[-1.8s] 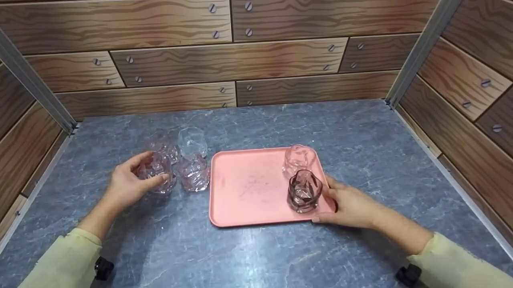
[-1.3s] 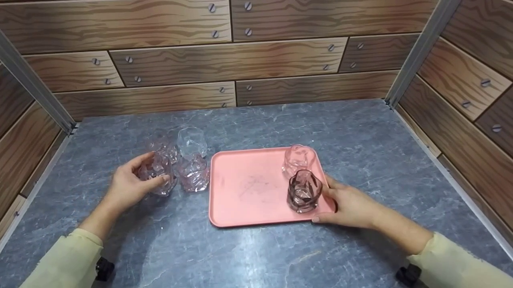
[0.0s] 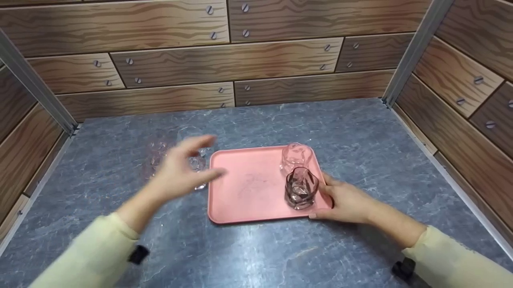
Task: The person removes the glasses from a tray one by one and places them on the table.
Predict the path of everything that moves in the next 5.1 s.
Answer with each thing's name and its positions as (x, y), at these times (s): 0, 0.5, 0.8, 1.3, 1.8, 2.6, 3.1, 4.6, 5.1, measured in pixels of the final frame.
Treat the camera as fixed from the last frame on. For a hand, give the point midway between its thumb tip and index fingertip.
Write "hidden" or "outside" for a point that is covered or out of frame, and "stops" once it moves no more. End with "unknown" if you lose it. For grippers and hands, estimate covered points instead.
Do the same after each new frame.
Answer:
dark smoky faceted glass: (301, 188) (301, 188) (301, 188) (301, 188) (305, 188) (304, 189) (291, 178) (198, 175) (184, 187)
left hand: (229, 158) (294, 184) (302, 184) (313, 186) (316, 185) (316, 185) (303, 174) (212, 170) (198, 182)

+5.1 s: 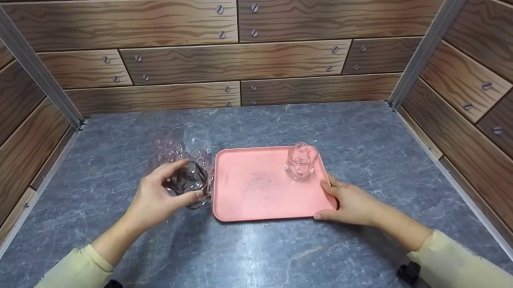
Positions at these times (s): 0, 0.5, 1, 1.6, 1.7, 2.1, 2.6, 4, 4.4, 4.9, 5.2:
dark smoky faceted glass: (191, 184) (189, 196) stops
left hand: (205, 180) (204, 191) (205, 193) (207, 194) (206, 193) (204, 192) (212, 172) (318, 151) (315, 155) stops

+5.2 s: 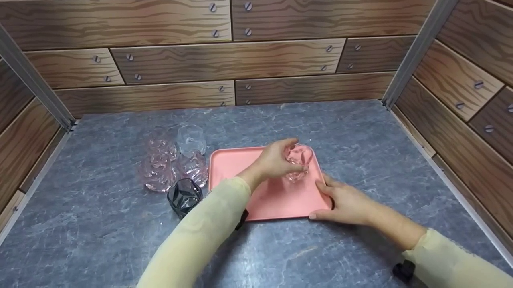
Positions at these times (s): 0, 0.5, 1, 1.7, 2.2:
pale pink faceted glass: (297, 162) (290, 151) (254, 138) (183, 151) (153, 175)
left hand: (307, 157) (302, 144) (268, 132) (198, 149) (170, 169)

